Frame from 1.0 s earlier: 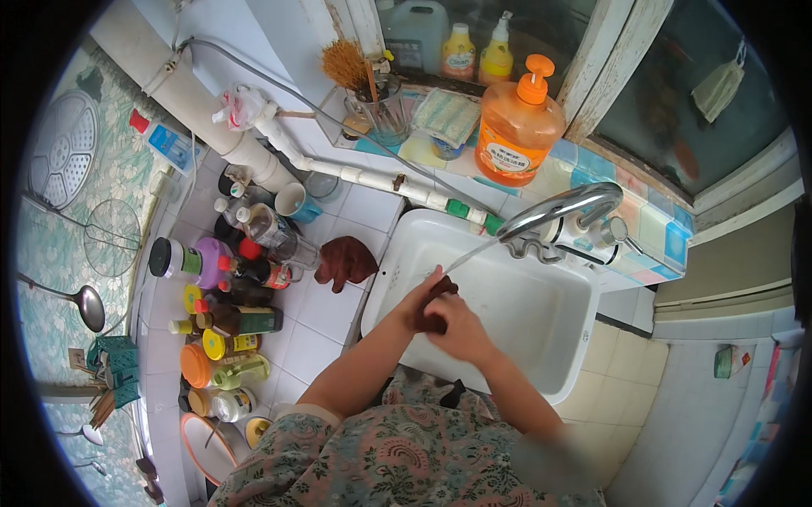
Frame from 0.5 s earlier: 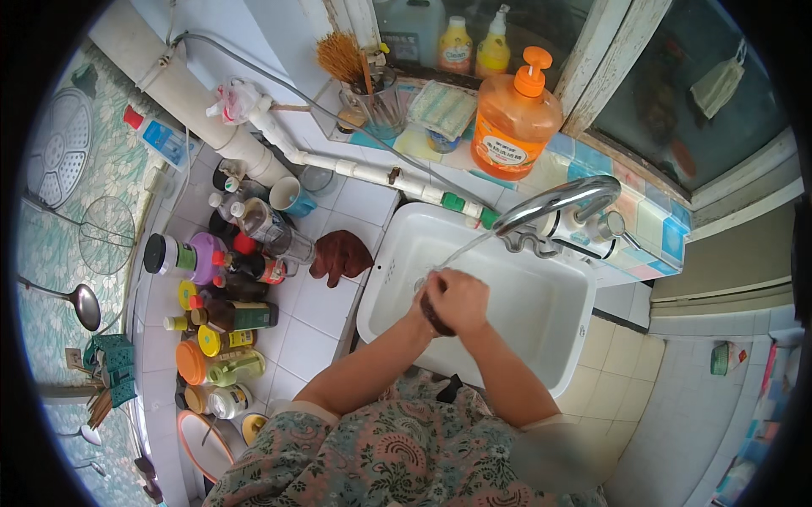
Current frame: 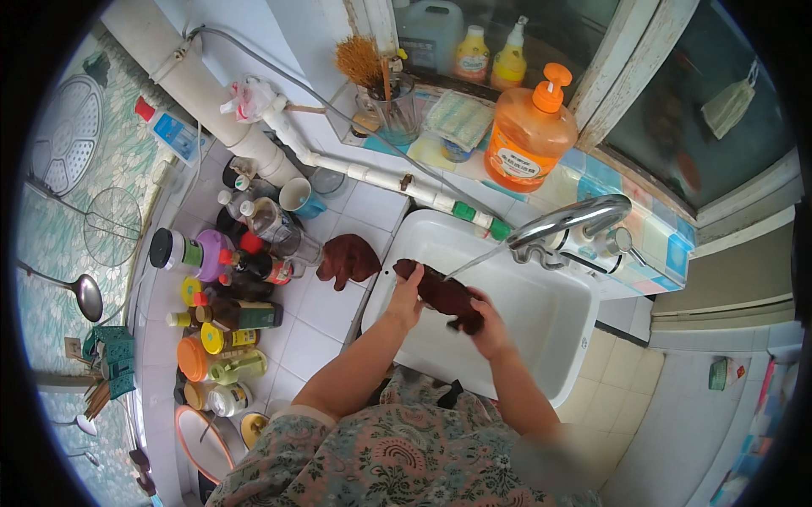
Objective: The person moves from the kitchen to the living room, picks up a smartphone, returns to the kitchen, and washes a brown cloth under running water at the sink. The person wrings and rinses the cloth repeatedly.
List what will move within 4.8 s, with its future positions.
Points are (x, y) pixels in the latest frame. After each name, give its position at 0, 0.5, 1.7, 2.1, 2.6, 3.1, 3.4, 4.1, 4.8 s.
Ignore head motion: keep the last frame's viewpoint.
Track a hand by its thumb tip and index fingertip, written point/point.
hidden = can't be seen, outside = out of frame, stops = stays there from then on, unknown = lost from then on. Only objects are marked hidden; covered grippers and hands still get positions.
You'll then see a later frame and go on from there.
dark brown cloth: (443, 294) (445, 300) (443, 300) (449, 312) (463, 300) (474, 301) (461, 284) (441, 282) (421, 289)
left hand: (422, 264)/(430, 270) (450, 265)/(464, 281) (450, 257)/(475, 276) (452, 289)/(468, 290) (429, 302)/(421, 285) (450, 300)/(453, 287) (410, 266)/(414, 260) (422, 252)/(452, 258) (401, 263)/(420, 253)
right hand: (468, 304)/(463, 292) (406, 333)/(422, 339) (402, 341)/(411, 331) (465, 268)/(471, 277) (501, 263)/(483, 264) (510, 259)/(493, 252) (517, 255)/(510, 246) (460, 283)/(451, 276) (465, 285)/(436, 282)

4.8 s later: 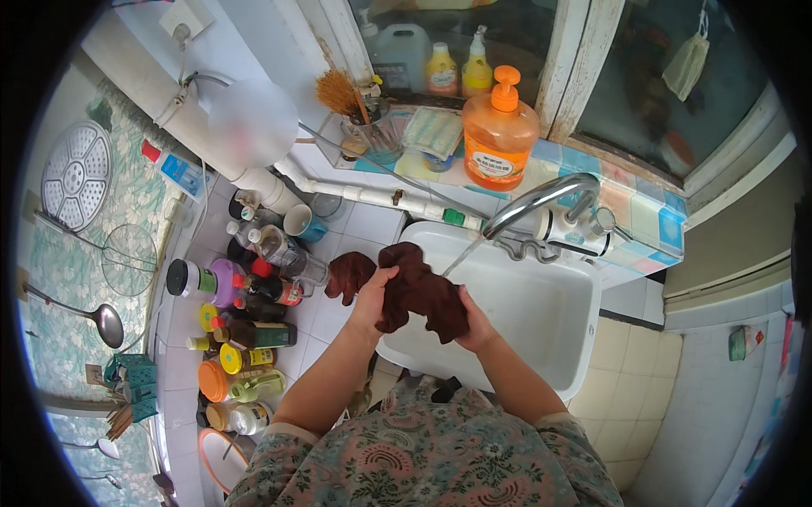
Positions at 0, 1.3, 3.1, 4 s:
dark brown cloth: (420, 293) (445, 311) (507, 194) (518, 200)
left hand: (397, 269)/(415, 259) (426, 276)/(448, 283) (465, 101)/(502, 73) (478, 97)/(513, 72)
right hand: (462, 285)/(436, 286) (446, 290)/(444, 284) (480, 176)/(481, 165) (517, 168)/(488, 139)

